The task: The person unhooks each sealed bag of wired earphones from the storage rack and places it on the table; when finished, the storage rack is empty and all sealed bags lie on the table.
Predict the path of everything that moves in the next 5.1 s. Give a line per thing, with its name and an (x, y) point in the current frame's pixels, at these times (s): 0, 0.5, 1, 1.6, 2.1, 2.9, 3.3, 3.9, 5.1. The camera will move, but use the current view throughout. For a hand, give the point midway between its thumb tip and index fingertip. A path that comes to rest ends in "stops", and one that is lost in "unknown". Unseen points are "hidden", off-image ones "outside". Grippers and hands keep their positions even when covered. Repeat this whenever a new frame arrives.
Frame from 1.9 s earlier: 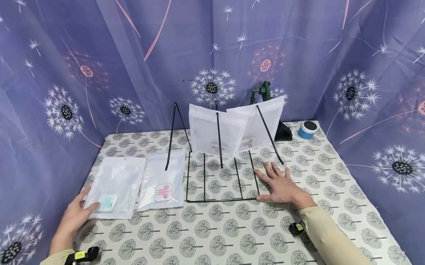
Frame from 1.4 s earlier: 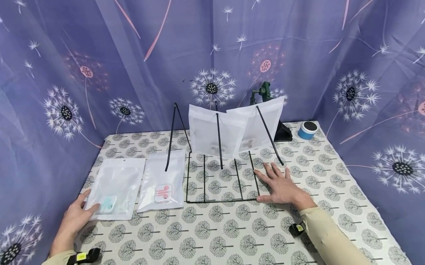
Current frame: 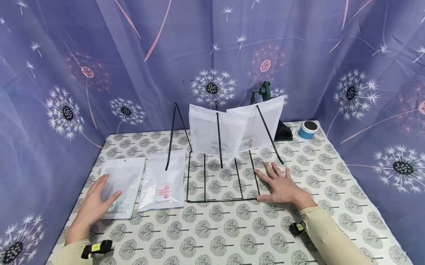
left hand: (115, 182) (139, 176) (160, 175) (180, 178) (190, 183) unknown

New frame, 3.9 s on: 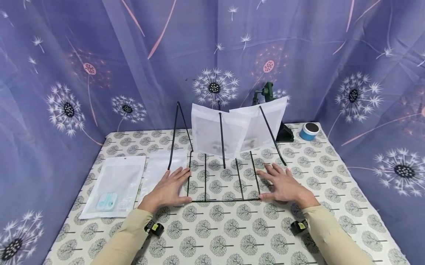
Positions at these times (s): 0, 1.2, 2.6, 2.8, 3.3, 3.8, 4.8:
white sealed bag with white earphones: (218, 132) (218, 132) (219, 132) (219, 132) (218, 135) (219, 140) (219, 150)
right hand: (261, 183) (253, 158) (240, 139) (239, 137) (239, 139) (240, 143) (242, 152)

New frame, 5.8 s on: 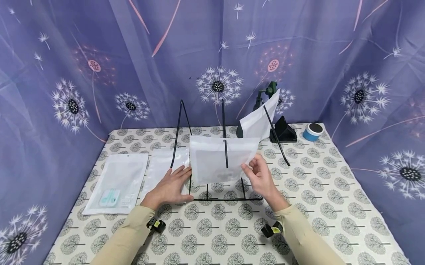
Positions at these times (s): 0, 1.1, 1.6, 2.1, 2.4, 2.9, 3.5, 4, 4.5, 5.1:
white sealed bag with white earphones: (222, 160) (223, 173) (223, 178) (224, 182) (224, 186) (233, 191) (253, 189) (271, 184) (282, 179) (288, 175)
right hand: (246, 161) (248, 170) (249, 176) (250, 180) (250, 182) (259, 187) (278, 189) (296, 186) (305, 182) (310, 177)

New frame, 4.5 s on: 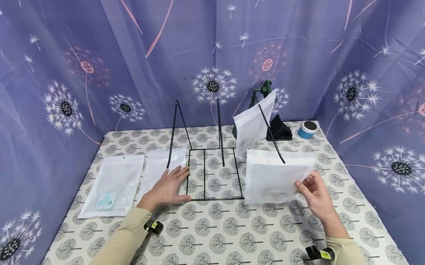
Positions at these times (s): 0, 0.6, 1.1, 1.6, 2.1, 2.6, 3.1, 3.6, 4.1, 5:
white sealed bag with white earphones: (278, 177) (282, 172) (289, 172) (287, 169) (283, 168) (280, 169) (279, 171) (279, 171) (278, 173) (276, 173)
right hand: (300, 179) (305, 174) (311, 171) (310, 164) (307, 158) (304, 158) (301, 158) (301, 159) (296, 163) (295, 165)

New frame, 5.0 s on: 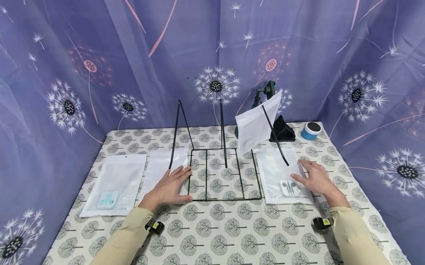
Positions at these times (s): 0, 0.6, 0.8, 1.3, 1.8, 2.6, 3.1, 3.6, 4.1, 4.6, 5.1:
white sealed bag with earphones: (256, 123) (256, 123) (256, 123) (256, 123) (256, 123) (257, 125) (258, 126) (259, 126) (259, 126) (260, 129) (261, 132)
right hand: (298, 167) (296, 148) (294, 142) (287, 133) (279, 125) (274, 125) (274, 127) (272, 129) (273, 130) (275, 132) (276, 136)

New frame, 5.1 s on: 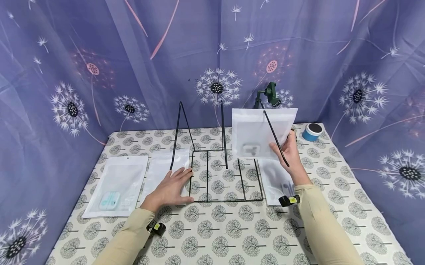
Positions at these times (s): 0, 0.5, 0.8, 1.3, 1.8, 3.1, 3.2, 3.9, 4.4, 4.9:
white sealed bag with earphones: (262, 133) (263, 136) (263, 138) (265, 141) (267, 146) (273, 160) (273, 161) (277, 172) (281, 180) (285, 183)
right hand: (277, 137) (279, 140) (280, 142) (281, 145) (284, 150) (287, 165) (288, 166) (294, 175) (299, 184) (304, 187)

